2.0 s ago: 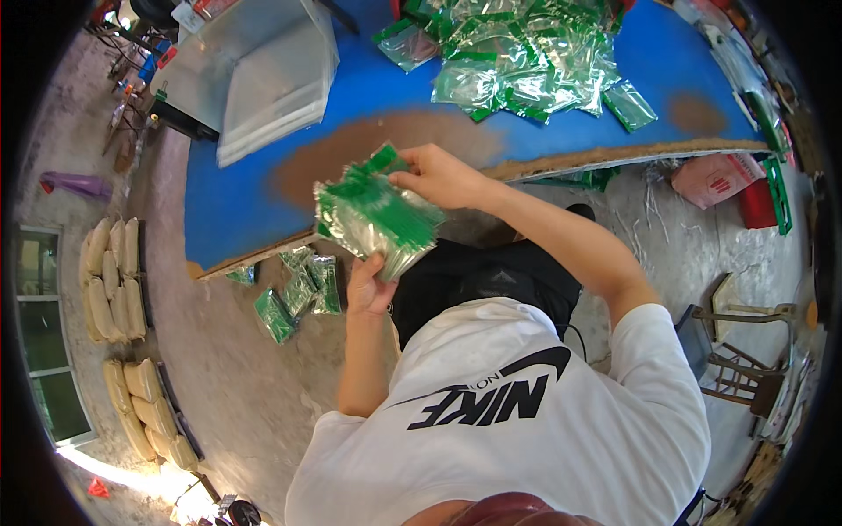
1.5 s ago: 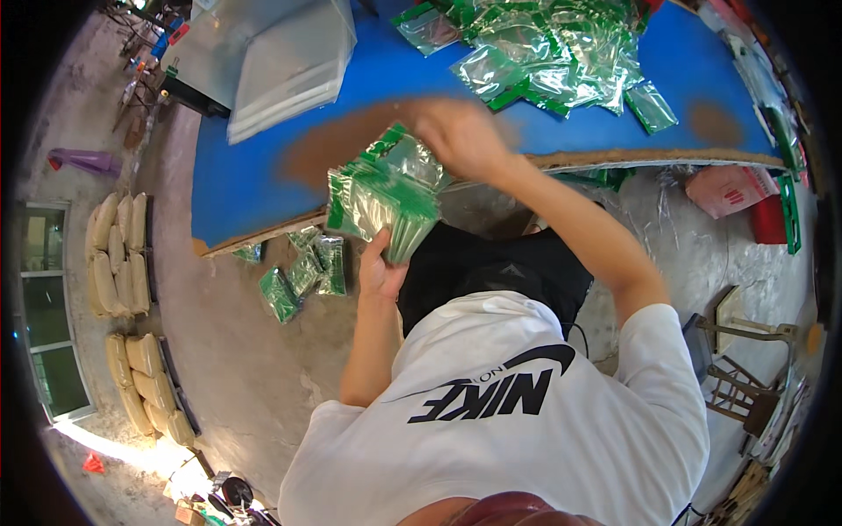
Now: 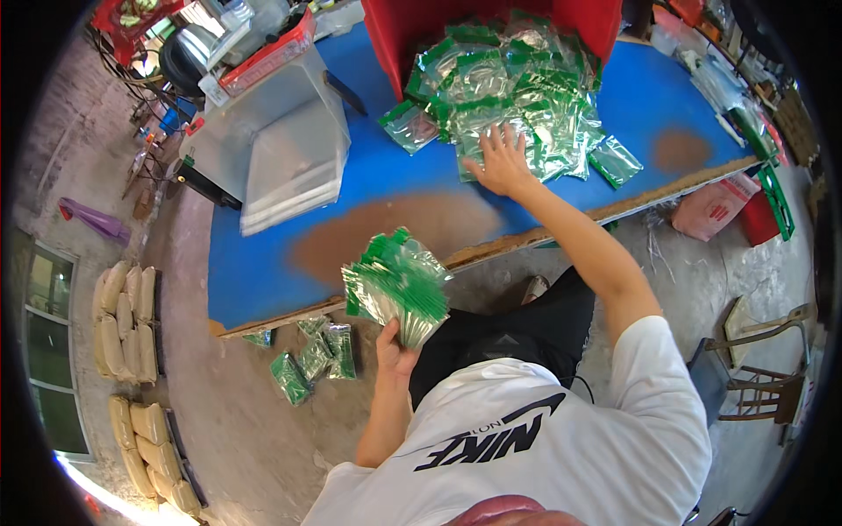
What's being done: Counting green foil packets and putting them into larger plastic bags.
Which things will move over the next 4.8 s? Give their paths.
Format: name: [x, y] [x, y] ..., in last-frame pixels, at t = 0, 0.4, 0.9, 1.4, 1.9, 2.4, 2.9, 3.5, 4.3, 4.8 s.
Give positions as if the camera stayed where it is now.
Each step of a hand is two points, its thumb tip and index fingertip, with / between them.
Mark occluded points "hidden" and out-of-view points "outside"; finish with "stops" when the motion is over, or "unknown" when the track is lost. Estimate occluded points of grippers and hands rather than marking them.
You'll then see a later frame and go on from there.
stack of green foil packets: [397, 287] [396, 283] [402, 221] [409, 189] [410, 212] [385, 217] [438, 246] [422, 255] [454, 198] [450, 209]
left hand: [392, 321]/[399, 299] [389, 316]/[397, 296] [408, 261]/[391, 218] [403, 229]/[353, 208] [426, 252]/[368, 191] [415, 239]/[384, 198] [389, 216]/[379, 204] [364, 232]/[365, 223] [400, 250]/[393, 253] [372, 326]/[369, 331]
right hand: [469, 150]/[484, 129] [407, 233]/[417, 209] [416, 252]/[406, 189] [399, 216]/[408, 177] [421, 219]/[424, 181] [406, 254]/[385, 177] [419, 233]/[422, 216] [405, 251]/[397, 228] [455, 179]/[445, 174] [450, 193]/[443, 183]

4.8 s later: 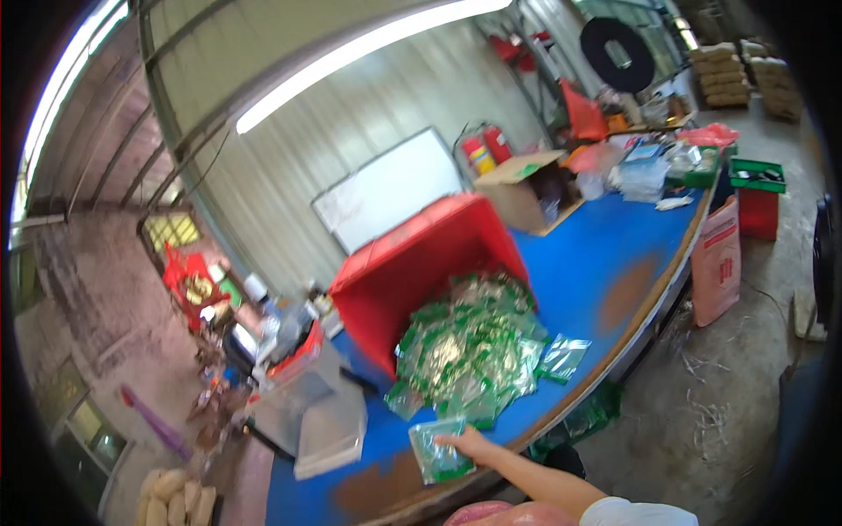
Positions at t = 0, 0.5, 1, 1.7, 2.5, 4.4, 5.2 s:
stack of green foil packets: [441, 450] [443, 439] [474, 440] [443, 442] [404, 481] [398, 471] [385, 466]
large clear plastic bag: hidden hidden [335, 441] [332, 423] [379, 466] [409, 489] [406, 478]
left hand: outside [346, 467]/[347, 472] [349, 424]/[346, 429] [323, 408]/[317, 413] [376, 439]/[373, 452] [422, 481]/[412, 465] [365, 475]/[385, 471]
right hand: [435, 439]/[433, 432] [461, 424]/[463, 414] [492, 418]/[494, 412] [457, 430]/[462, 419] [400, 468]/[402, 471] [407, 460]/[414, 460] [433, 430]/[409, 451]

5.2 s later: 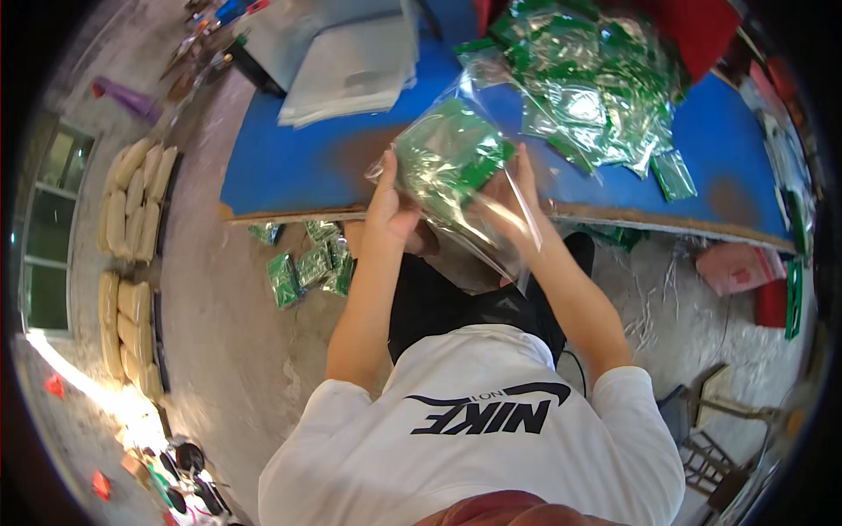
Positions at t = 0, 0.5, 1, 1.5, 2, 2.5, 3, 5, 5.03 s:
stack of green foil packets: [451, 155] [447, 156] [419, 150] [373, 159] [315, 153] stops
large clear plastic bag: [463, 181] [475, 191] [417, 188] [380, 194] [318, 189] stops
stack of green foil packets: hidden hidden hidden hidden [461, 169] [428, 197] [428, 202] [438, 214] [438, 215]
left hand: [394, 150]/[417, 150] [404, 167]/[408, 163] [358, 147]/[337, 117] [380, 173]/[369, 140] [430, 224]/[446, 230] [442, 222]/[445, 216] [428, 227]/[429, 218] [440, 241]/[443, 223] [438, 242]/[441, 225]
right hand: [528, 136]/[470, 140] [461, 152]/[428, 154] [429, 252]/[416, 246] [547, 136]/[568, 104] [474, 211]/[479, 181] [477, 191]/[481, 179] [461, 144]/[465, 141] [503, 167]/[525, 138] [494, 180]/[512, 148]

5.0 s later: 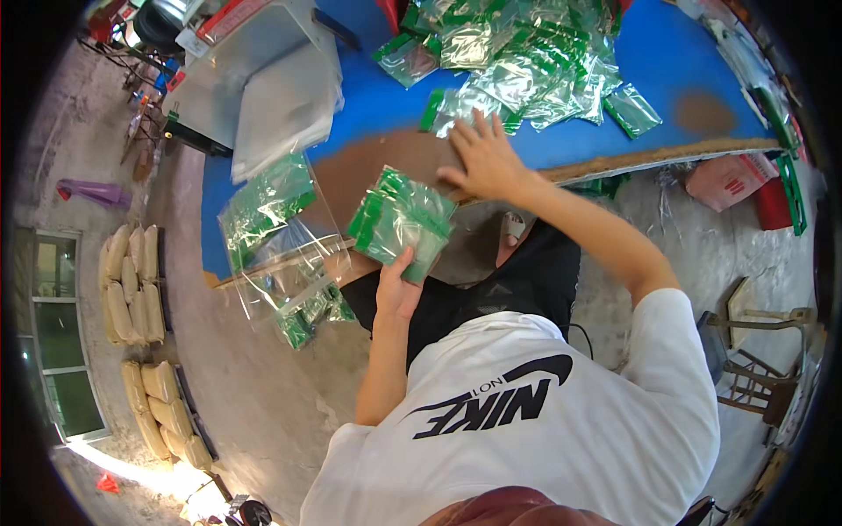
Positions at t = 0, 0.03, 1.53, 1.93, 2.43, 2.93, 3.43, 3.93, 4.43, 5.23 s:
stack of green foil packets: [401, 222] [402, 223] [408, 227] [414, 231] [407, 225] [409, 215] [397, 212] [407, 226] [403, 226] [386, 239]
left hand: [410, 248]/[409, 229] [408, 250]/[409, 231] [414, 256]/[411, 234] [419, 260]/[418, 235] [410, 258]/[410, 237] [412, 249]/[410, 230] [410, 248]/[410, 228] [403, 260]/[405, 236] [402, 263]/[400, 241] [391, 275]/[390, 247]
right hand: [450, 157]/[463, 120] [444, 172]/[453, 134] [466, 173]/[473, 148] [488, 143]/[498, 114] [433, 158]/[431, 148] [390, 104]/[392, 105] [436, 189]/[422, 172] [490, 107]/[503, 77] [447, 218]/[434, 187] [421, 162]/[431, 149]

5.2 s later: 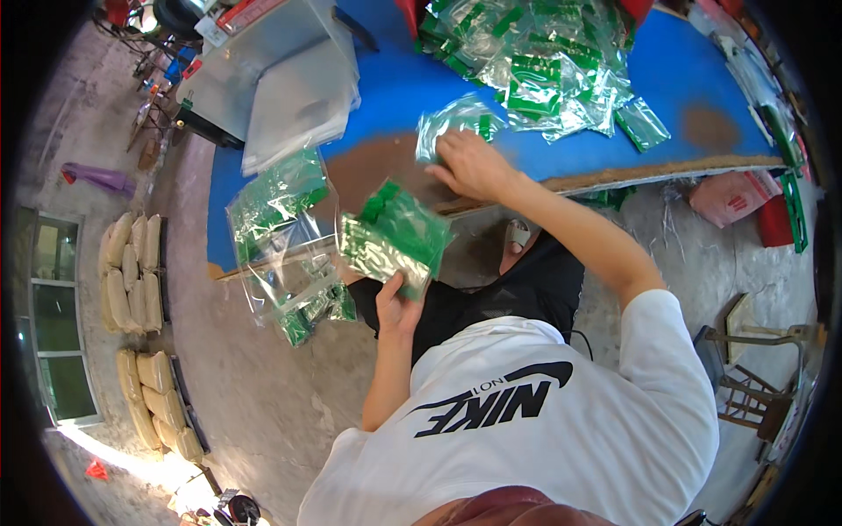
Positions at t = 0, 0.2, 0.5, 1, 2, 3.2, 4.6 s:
stack of green foil packets: [395, 239] [388, 234] [395, 235] [406, 241] [427, 229] [416, 220] [373, 222]
left hand: [398, 275]/[397, 248] [391, 271]/[389, 248] [400, 270]/[396, 247] [410, 272]/[405, 246] [423, 258]/[423, 238] [406, 261]/[416, 238] [376, 245]/[380, 230]
right hand: [433, 165]/[444, 153] [419, 191]/[431, 202] [396, 135]/[386, 151] [434, 156]/[432, 144] [485, 195]/[473, 174] [499, 137]/[505, 126] [453, 181]/[452, 162]

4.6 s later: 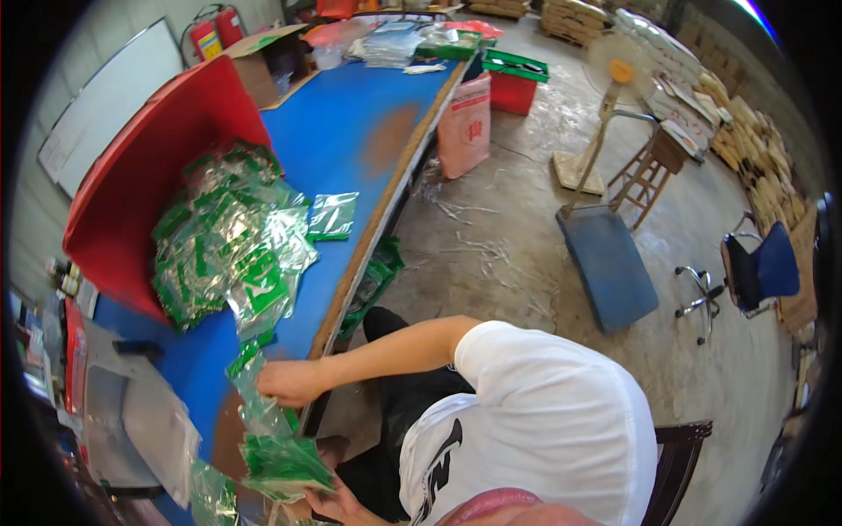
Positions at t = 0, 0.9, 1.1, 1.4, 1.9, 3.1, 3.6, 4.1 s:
stack of green foil packets: [286, 467] [294, 442] [300, 450] [288, 459] [301, 467] [307, 458] [309, 458] [250, 447]
left hand: [304, 478]/[297, 466] [310, 467]/[298, 453] [317, 471]/[306, 458] [306, 472]/[302, 455] [324, 488]/[306, 474] [333, 488]/[318, 465] [334, 479]/[320, 466] [291, 454]/[257, 445]
right hand: [285, 400]/[270, 390] [241, 308]/[230, 299] [254, 293]/[242, 290] [290, 430]/[281, 441] [265, 425]/[268, 415] [304, 380]/[285, 373] [279, 409]/[270, 396] [279, 439]/[225, 394]

